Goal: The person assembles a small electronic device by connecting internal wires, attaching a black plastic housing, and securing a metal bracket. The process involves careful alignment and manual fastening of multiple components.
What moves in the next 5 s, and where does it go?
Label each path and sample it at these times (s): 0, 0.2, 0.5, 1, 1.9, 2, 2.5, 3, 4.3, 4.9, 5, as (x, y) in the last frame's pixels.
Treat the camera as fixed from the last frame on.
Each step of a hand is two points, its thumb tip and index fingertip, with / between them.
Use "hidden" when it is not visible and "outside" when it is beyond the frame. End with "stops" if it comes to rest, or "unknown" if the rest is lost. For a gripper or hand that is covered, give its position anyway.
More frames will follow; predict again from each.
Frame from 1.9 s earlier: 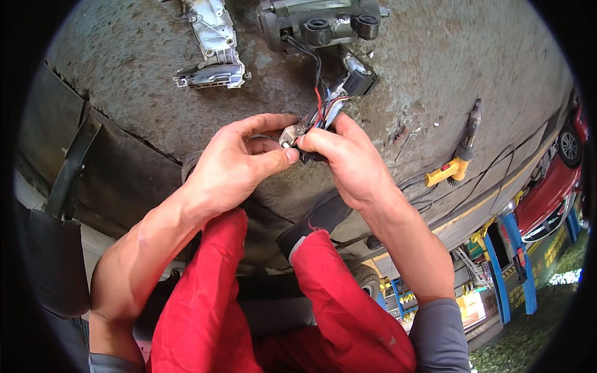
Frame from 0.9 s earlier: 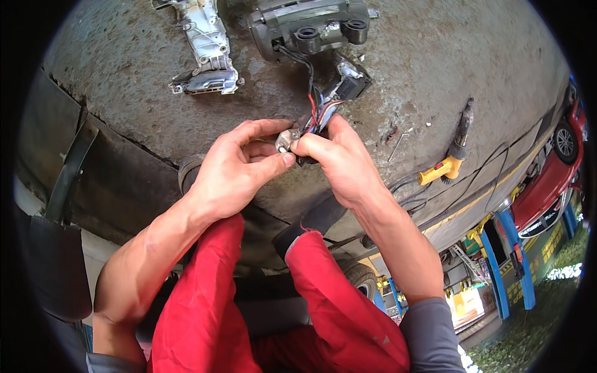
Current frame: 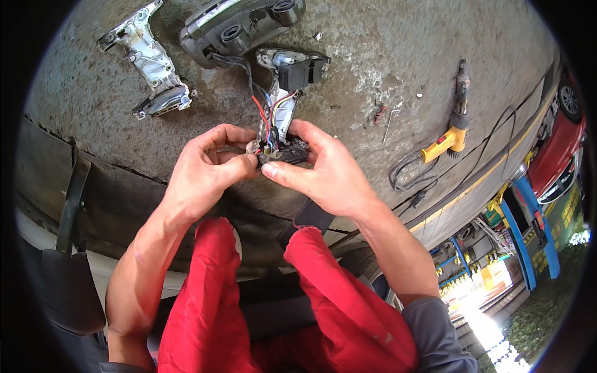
silver tool handle half with wiring and black connectors: (280, 110) (277, 113) (277, 115) (273, 116) (268, 113) (269, 110) (267, 111) (268, 108) stops
left hand: (251, 159)/(253, 139) (253, 162)/(252, 145) (252, 163)/(251, 147) (246, 158)/(248, 145) (249, 167)/(247, 133) (249, 166)/(245, 132) (241, 164)/(233, 149) (244, 164)/(240, 159) (238, 150)/(235, 141) (241, 149)/(234, 136) (242, 148)/(235, 135)
right hand: (265, 170)/(273, 130) (268, 176)/(276, 131) (265, 177)/(277, 128) (262, 170)/(274, 129) (273, 170)/(282, 150) (274, 169)/(283, 148) (267, 174)/(283, 150) (263, 164)/(281, 144) (258, 155)/(290, 104) stops

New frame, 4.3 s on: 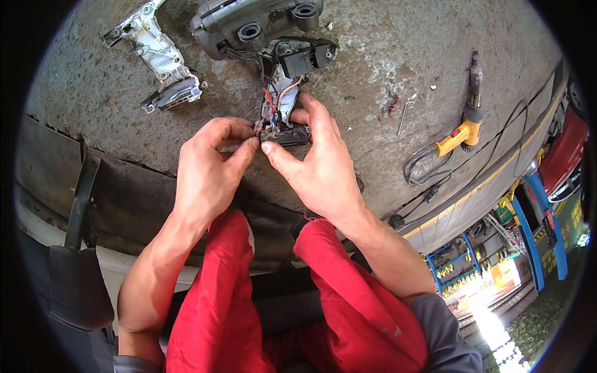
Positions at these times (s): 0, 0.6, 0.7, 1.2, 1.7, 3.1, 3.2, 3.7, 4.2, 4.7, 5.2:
left hand: (251, 143)/(247, 133) (254, 142)/(247, 129) (255, 141)/(248, 128) (253, 148)/(249, 135) (262, 157)/(254, 136) (252, 135)/(250, 124) (253, 136)/(252, 124) (254, 134)/(250, 121) (260, 136)/(252, 116) (261, 137)/(259, 120) (265, 136)/(263, 118)
right hand: (271, 147)/(303, 95) (274, 148)/(303, 96) (274, 148)/(303, 96) (274, 149)/(303, 94) (278, 147)/(305, 95) (276, 146)/(307, 118) (272, 145)/(308, 120) (275, 139)/(313, 114) (272, 142)/(316, 112) (272, 144)/(317, 111) (277, 142)/(319, 107)

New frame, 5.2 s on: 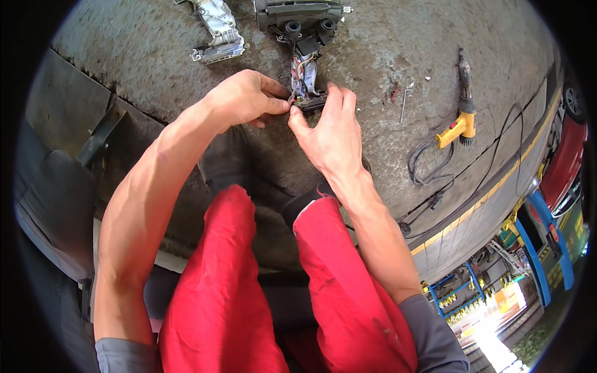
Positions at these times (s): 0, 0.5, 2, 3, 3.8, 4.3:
silver tool handle half with wiring and black connectors: (304, 74) (305, 78) (308, 78) (306, 80) (305, 81) (307, 89)
left hand: (285, 106)/(282, 98) (287, 110)/(288, 96) (294, 111)/(296, 104) (293, 110)/(288, 107) (291, 110)/(290, 107) (291, 116)/(297, 106)
right hand: (296, 111)/(332, 86) (302, 117)/(328, 92) (306, 119)/(330, 91) (303, 120)/(328, 94) (301, 119)/(327, 95) (301, 114)/(328, 99)

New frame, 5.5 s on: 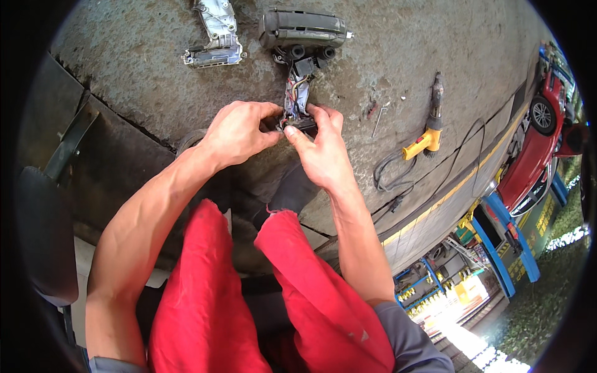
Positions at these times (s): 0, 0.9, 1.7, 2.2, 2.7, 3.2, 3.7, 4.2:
silver tool handle half with wiring and black connectors: (298, 93) (295, 92) (293, 93) (290, 89) (280, 88) (280, 91) (279, 100) (287, 97)
left hand: (276, 133)/(277, 113) (276, 125)/(273, 113) (276, 130)/(273, 113) (270, 119)/(265, 111) (270, 126)/(253, 109) (275, 93)/(260, 88) (276, 90)/(266, 88) (281, 89)/(271, 92)
right hand: (290, 130)/(312, 107) (291, 132)/(308, 108) (287, 130)/(308, 106) (283, 131)/(312, 102) (282, 128)/(301, 112) (300, 113)/(309, 101) (288, 87)/(292, 78) (308, 62)/(282, 74)

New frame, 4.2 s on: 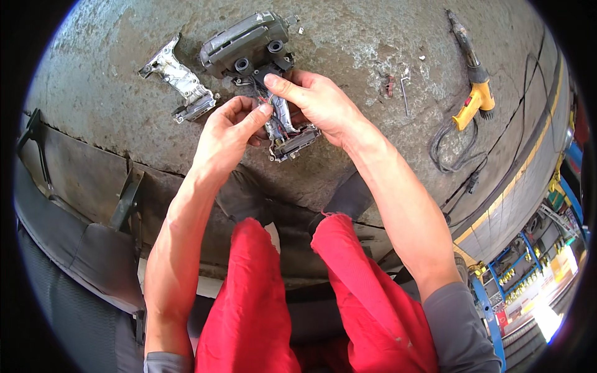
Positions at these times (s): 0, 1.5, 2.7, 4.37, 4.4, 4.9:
silver tool handle half with wiring and black connectors: (278, 112) (273, 102) (269, 91) (268, 95) stops
left hand: (268, 107)/(266, 111) (251, 74)/(239, 54) (235, 81)/(232, 72) (233, 97)/(227, 59) (233, 97)/(227, 59) (239, 101)/(227, 60)
right hand: (269, 75)/(268, 91) (259, 87)/(262, 87) (267, 81)/(258, 81) (249, 85)/(256, 93) stops

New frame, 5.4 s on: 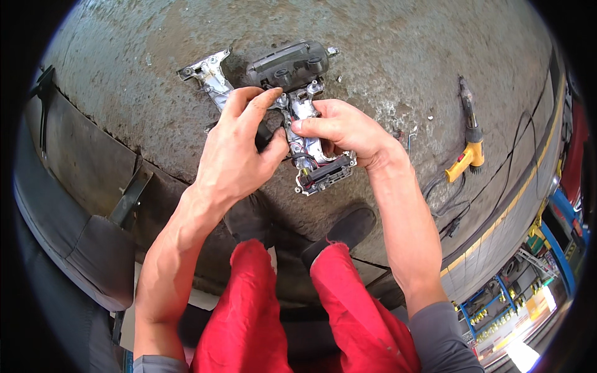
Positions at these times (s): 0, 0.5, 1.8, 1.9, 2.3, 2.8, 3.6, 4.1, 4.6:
silver tool handle half with wiring and black connectors: (306, 135) (303, 134) (305, 128) (303, 124) (306, 125) (309, 125) (319, 117) (325, 111) (325, 121)
dark gray plastic motor housing: (288, 66) (288, 66) (294, 66) (293, 66) (293, 67) (298, 67) (297, 73) (300, 73) (303, 71)
left hand: (274, 130)/(275, 89) (263, 95)/(242, 81) (265, 88)/(294, 41) (265, 88)/(296, 40) (265, 91)/(295, 44) (289, 79)/(295, 44) (277, 103)/(299, 55) (275, 116)/(304, 72) (281, 118)/(310, 77)
right hand: (296, 126)/(297, 133) (293, 120)/(288, 123) (301, 104)/(289, 117) (302, 103)/(289, 114) (305, 104)/(295, 115) (307, 108)/(304, 116) (319, 64)/(315, 106) (320, 59)/(308, 101) (325, 67)/(319, 97)

